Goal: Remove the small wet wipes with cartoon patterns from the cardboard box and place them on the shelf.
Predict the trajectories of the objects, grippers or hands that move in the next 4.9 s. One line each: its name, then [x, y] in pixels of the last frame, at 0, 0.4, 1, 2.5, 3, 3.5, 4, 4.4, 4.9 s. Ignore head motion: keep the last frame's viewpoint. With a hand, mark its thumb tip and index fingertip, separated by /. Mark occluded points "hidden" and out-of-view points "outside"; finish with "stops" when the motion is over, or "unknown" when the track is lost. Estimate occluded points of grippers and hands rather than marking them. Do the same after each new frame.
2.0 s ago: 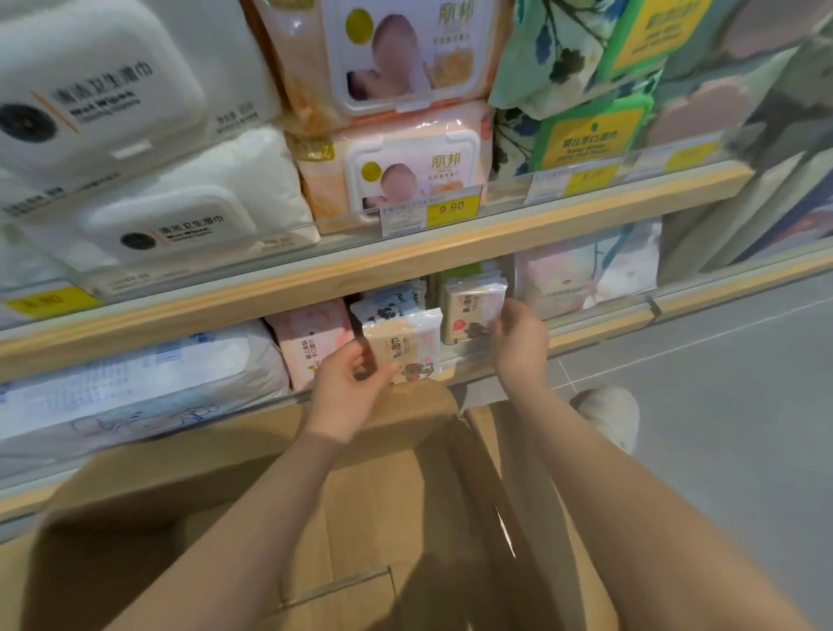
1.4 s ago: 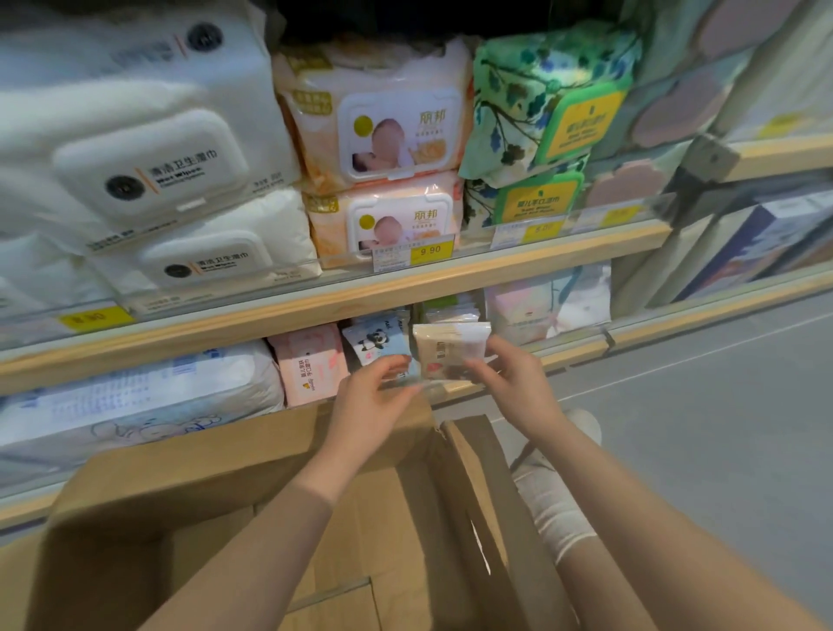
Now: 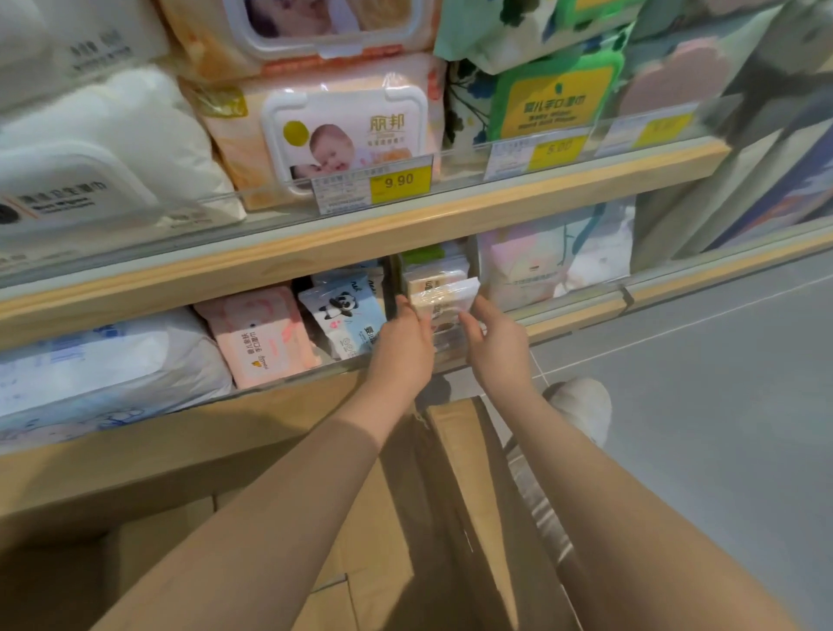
small blue panda wipes pack: [348, 315] [348, 315] [348, 315] [357, 310] [360, 309] [360, 309] [361, 308] [365, 309] [358, 315]
left hand: [427, 307]/[409, 298] [433, 286]/[436, 318] [427, 297]/[418, 298] [354, 343]/[331, 305] [357, 341]/[329, 296] [349, 326]/[333, 306] [346, 327]/[342, 310] [346, 322]/[338, 311] [274, 377]/[247, 332]
right hand: [463, 308]/[461, 306] [470, 285]/[468, 312] [452, 293]/[458, 305] [380, 306]/[387, 327] [385, 308]/[390, 332] [380, 314]/[383, 297] [374, 287]/[376, 298] [381, 292]/[377, 310] [368, 322]/[374, 290]

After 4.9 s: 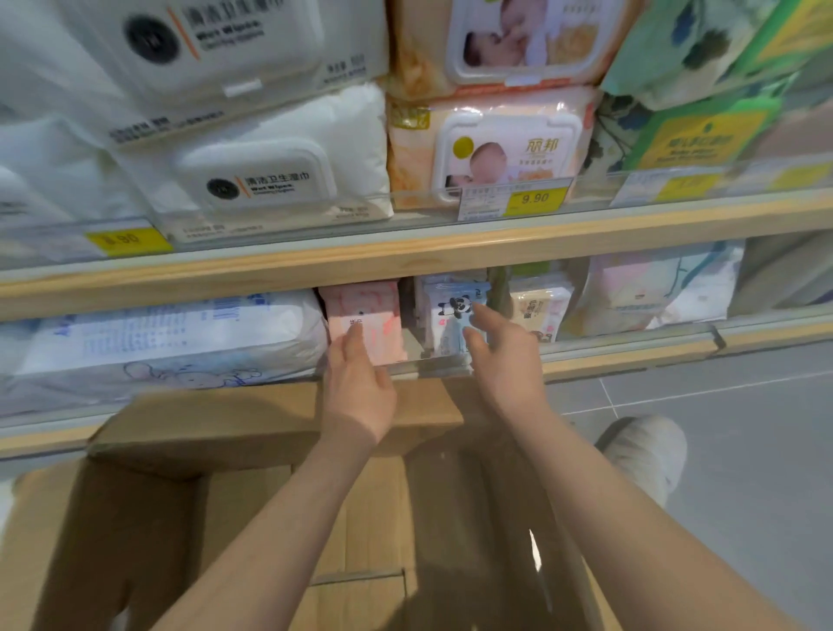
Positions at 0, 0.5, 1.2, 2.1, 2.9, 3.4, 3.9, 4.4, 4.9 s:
orange baby wipes pack: [508, 39] [508, 39] [508, 39] [508, 39] outside outside outside outside outside
green floral wipes pack: [722, 46] [722, 46] [722, 46] [722, 46] [689, 36] [690, 30] [704, 23] [726, 22] [726, 22]
large white wet wipes pack: [215, 52] [215, 52] [215, 52] [215, 52] [215, 52] [215, 52] [215, 52] [201, 7] [232, 33]
left hand: [375, 363]/[355, 319] [370, 366]/[353, 324] [375, 350]/[360, 324] [592, 176]/[591, 64] outside [628, 17]/outside [634, 8]/outside outside outside
right hand: [471, 325]/[476, 296] [395, 322]/[391, 338] [395, 322]/[390, 342] [626, 160]/[655, 63] outside outside [670, 4]/outside [443, 32]/outside outside

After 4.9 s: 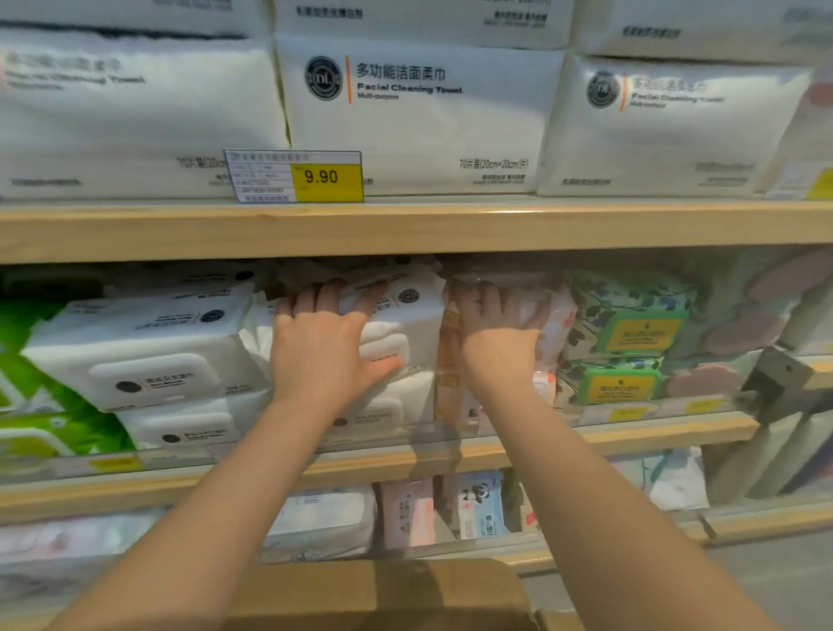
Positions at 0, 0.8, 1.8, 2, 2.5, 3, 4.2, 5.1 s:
large white wet wipes pack: [349, 332] [365, 330] [404, 323] [404, 323] [404, 323] [404, 323] [404, 323] [370, 317]
large white wet wipes pack: [146, 351] [180, 342] [201, 345] [196, 340] [158, 348] [138, 346] [152, 344] [163, 345]
left hand: [406, 351]/[369, 302] [226, 321]/[228, 306] [129, 343]/[80, 364] [131, 330]/[89, 355] [109, 357]/[48, 353] outside [113, 348]/[124, 305] [349, 331]/[340, 293]
right hand: [458, 327]/[461, 288] [291, 377]/[296, 304] [173, 347]/[212, 321] [177, 335]/[219, 319] [167, 354]/[195, 299] outside [138, 344]/[189, 310] [390, 331]/[433, 327]

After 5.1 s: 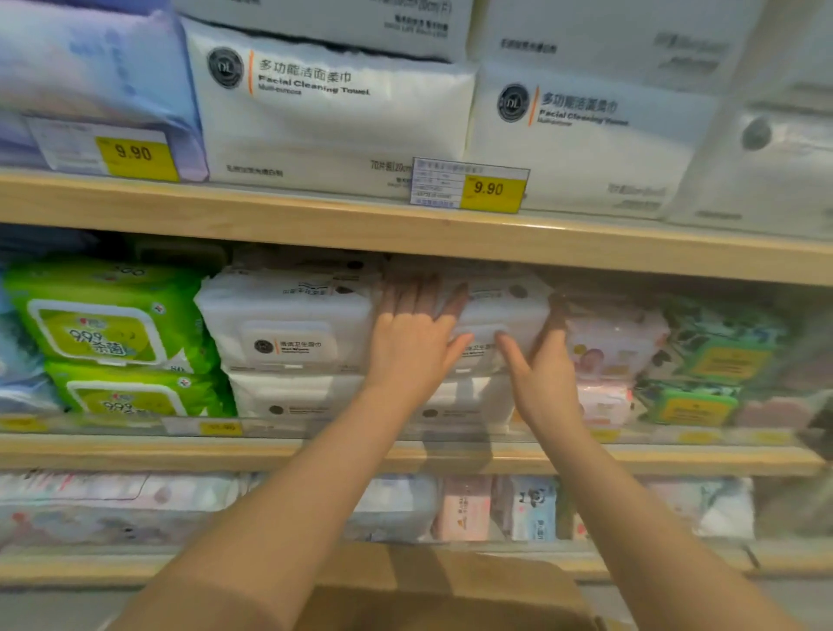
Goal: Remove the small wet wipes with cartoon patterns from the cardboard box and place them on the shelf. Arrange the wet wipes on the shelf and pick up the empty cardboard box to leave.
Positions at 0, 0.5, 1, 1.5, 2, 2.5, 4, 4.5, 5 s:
orange baby wipes pack: [609, 338] [609, 338] [586, 336] [586, 336] [587, 339] [586, 338] [594, 345] stops
large white wet wipes pack: [462, 319] [456, 326] [448, 328] [445, 333] [443, 331] [444, 330] [460, 334] stops
open cardboard box: [436, 595] [436, 595] [436, 595] [436, 595] [436, 595] [436, 595] outside outside outside
left hand: [466, 329]/[451, 293] [470, 320]/[456, 294] [528, 336]/[520, 287] [536, 430]/[548, 360] [526, 337]/[515, 297] [525, 334]/[512, 295] outside outside/[97, 578] unknown
right hand: [498, 334]/[532, 334] [500, 325]/[530, 322] [545, 350]/[567, 297] [550, 341]/[560, 301] [550, 330]/[559, 300] [559, 320]/[551, 317] outside [640, 629]/[605, 518] [347, 289]/[271, 124]

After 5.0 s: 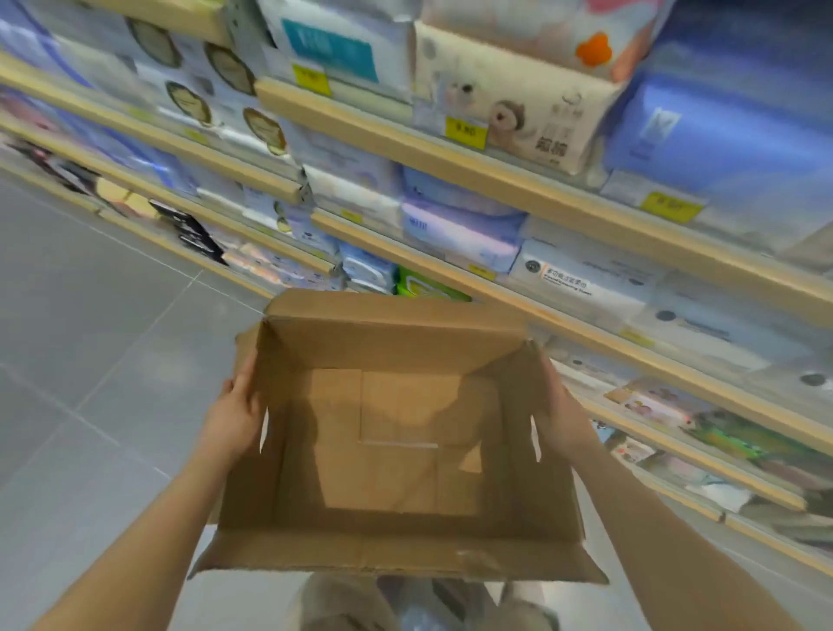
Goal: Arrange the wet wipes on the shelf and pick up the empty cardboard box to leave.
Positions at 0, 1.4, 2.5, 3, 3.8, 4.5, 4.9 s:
open cardboard box: [397, 436] [133, 370] outside outside outside outside outside
left hand: [254, 392]/[252, 346] outside outside outside outside outside outside
right hand: [544, 413]/[541, 349] [245, 186]/[194, 144] outside outside outside outside outside

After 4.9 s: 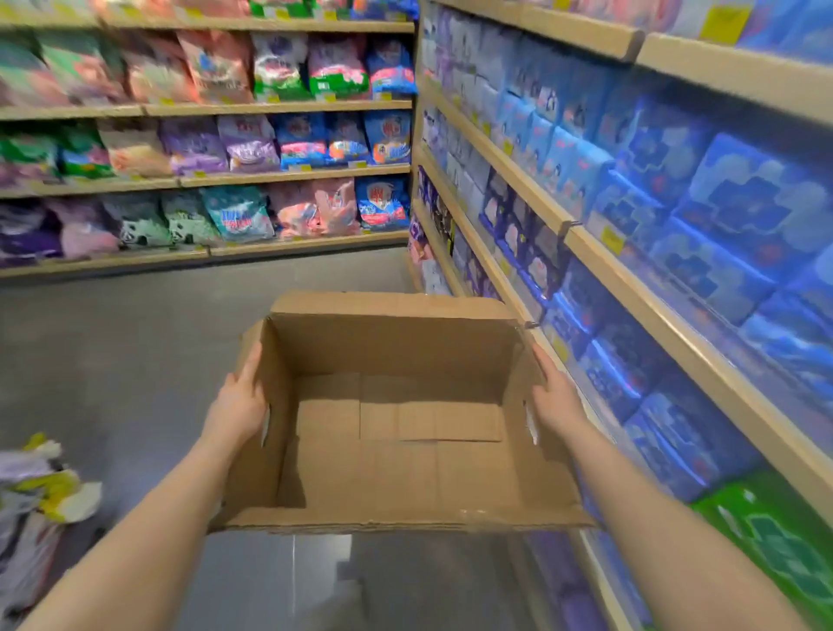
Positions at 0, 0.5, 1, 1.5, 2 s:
open cardboard box: [396, 420] [352, 276] [354, 200] [346, 168] [343, 181]
left hand: [257, 379]/[258, 337] [261, 243]/[263, 217] [283, 178]/[282, 158] [287, 153]/[285, 136] [298, 176]/[296, 164]
right hand: [542, 388]/[531, 338] [456, 262]/[456, 232] [430, 187]/[430, 168] [405, 156]/[405, 142] [392, 175]/[394, 166]

